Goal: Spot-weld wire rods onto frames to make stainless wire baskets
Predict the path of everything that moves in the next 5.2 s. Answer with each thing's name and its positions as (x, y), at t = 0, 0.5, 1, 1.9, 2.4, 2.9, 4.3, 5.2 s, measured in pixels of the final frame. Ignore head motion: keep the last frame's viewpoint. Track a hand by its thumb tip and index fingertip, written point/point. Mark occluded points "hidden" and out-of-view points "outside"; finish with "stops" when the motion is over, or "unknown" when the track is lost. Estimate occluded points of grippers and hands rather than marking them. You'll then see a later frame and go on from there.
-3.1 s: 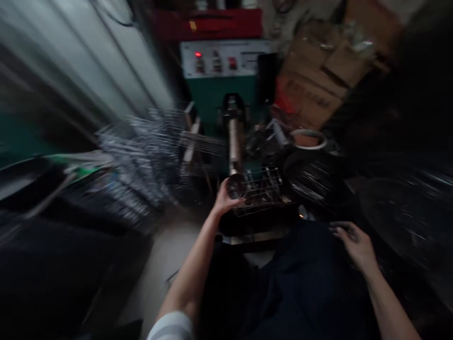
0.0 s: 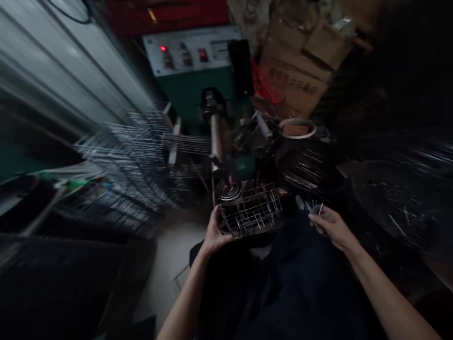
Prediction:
wire basket: (251, 212) (241, 214) (239, 210) (227, 198) (227, 191) (228, 190) (237, 210) (233, 202)
left hand: (236, 232)/(220, 205) (230, 237)/(213, 208) (229, 236)/(211, 209) (219, 218)/(204, 195) (217, 208)/(203, 187) (221, 215)/(206, 188) (232, 226)/(218, 198) (229, 212)/(214, 188)
right hand: (310, 214)/(312, 215) (246, 220)/(242, 218) (250, 217)/(238, 216) (233, 199)/(236, 200) (236, 188)/(236, 188) (241, 190)/(236, 193) (247, 219)/(236, 216) (244, 208)/(233, 205)

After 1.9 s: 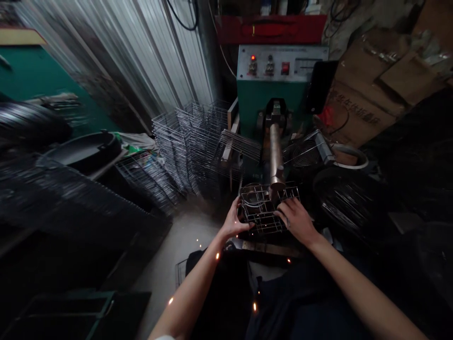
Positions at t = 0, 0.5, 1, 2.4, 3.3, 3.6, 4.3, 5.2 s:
wire basket: (268, 208) (267, 200) (270, 200) (280, 225) (276, 215) (270, 212) (268, 201) (273, 240)
left hand: (254, 225)/(243, 196) (253, 214)/(242, 188) (253, 222)/(244, 189) (270, 240)/(263, 205) (269, 224)/(261, 195) (268, 213)/(259, 186) (252, 223)/(236, 187) (270, 250)/(268, 208)
right hand: (277, 211)/(278, 213) (281, 201)/(280, 201) (290, 206)/(282, 207) (289, 240)/(276, 231) (285, 225)/(273, 218) (282, 214)/(272, 206) (306, 222)/(313, 225) (279, 248)/(275, 249)

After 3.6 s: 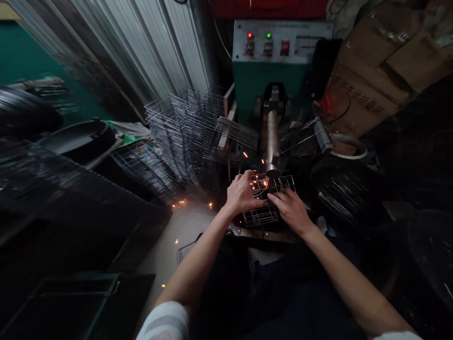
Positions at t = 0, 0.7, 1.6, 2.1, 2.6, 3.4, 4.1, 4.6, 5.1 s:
wire basket: (266, 200) (265, 190) (268, 227) (277, 211) (276, 212) (271, 204) (267, 191) (269, 189) (269, 211)
bunch of short wire rods: hidden (306, 205) hidden hidden hidden hidden hidden (318, 196) (291, 221)
left hand: (264, 201)/(255, 175) (248, 211)/(233, 177) (265, 236)/(264, 197) (269, 224)/(266, 184) (267, 225)/(264, 184) (270, 211)/(263, 183) (267, 194)/(260, 164) (254, 206)/(242, 168) unknown
right hand: (277, 202)/(267, 194) (301, 209)/(308, 212) (274, 234)/(270, 235) (282, 226)/(271, 218) (280, 225)/(269, 219) (279, 212)/(268, 205) (279, 190)/(276, 190) (298, 201)/(297, 193) (299, 229)/(295, 224)

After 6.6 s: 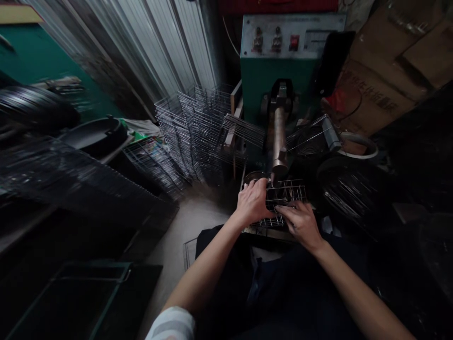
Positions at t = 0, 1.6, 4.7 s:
wire basket: (279, 202) (270, 188) hidden
left hand: (275, 214)/(268, 186) (257, 165)/(259, 165) (217, 142)/(214, 138)
right hand: (285, 213)/(275, 207) (286, 165)/(291, 164) (291, 233)/(296, 238)

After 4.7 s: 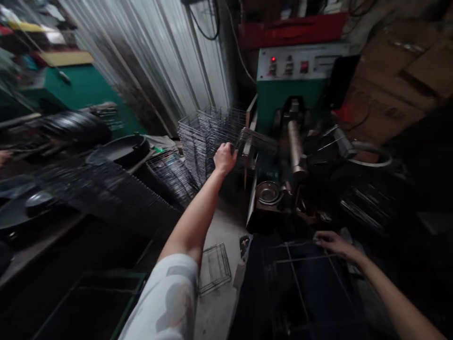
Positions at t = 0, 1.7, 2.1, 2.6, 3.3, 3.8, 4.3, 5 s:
stack of rectangular wire frames: (304, 283) hidden (320, 295) (315, 291) (316, 294) outside (323, 289) (311, 295)

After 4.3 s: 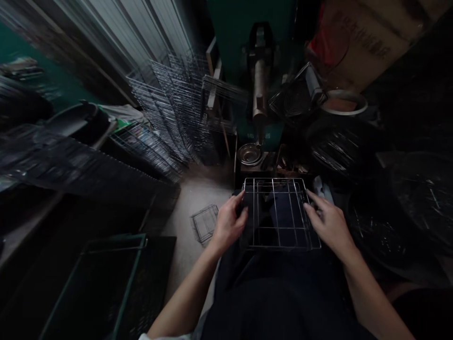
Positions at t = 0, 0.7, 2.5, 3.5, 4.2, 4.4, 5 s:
stack of rectangular wire frames: (279, 213) (272, 220) (273, 216) (274, 215) (275, 217) (276, 220) (279, 238)
left hand: (246, 208)/(247, 191) (243, 218)/(240, 200) (240, 208)/(240, 197) (244, 211)/(243, 200) (243, 252)/(245, 204) (237, 235)/(242, 201) (283, 205)/(293, 181)
right hand: (307, 205)/(305, 190) (311, 206)/(305, 196) (303, 214)/(299, 203) (303, 218)/(300, 206) (309, 252)/(305, 215) (309, 252)/(306, 216) (312, 268)/(312, 229)

